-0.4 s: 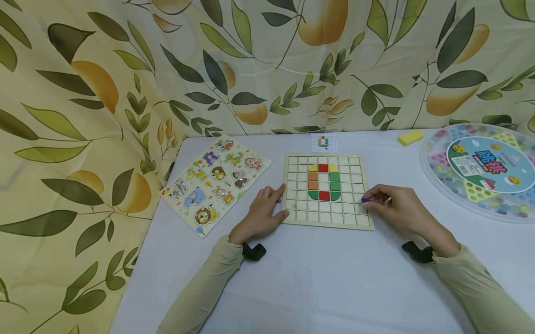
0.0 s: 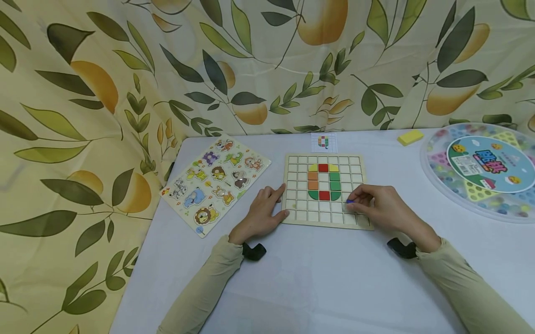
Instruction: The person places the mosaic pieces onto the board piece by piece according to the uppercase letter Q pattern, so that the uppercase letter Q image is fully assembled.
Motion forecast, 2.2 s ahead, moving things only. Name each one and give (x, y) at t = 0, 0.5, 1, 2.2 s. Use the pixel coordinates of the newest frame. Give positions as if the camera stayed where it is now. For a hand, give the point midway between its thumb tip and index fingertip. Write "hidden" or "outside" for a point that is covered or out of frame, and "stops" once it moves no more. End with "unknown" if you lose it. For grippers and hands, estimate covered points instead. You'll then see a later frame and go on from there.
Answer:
small blue mosaic piece: (349, 201) (338, 203) (335, 205) hidden
right hand: (358, 205) (347, 208) (345, 210) unknown

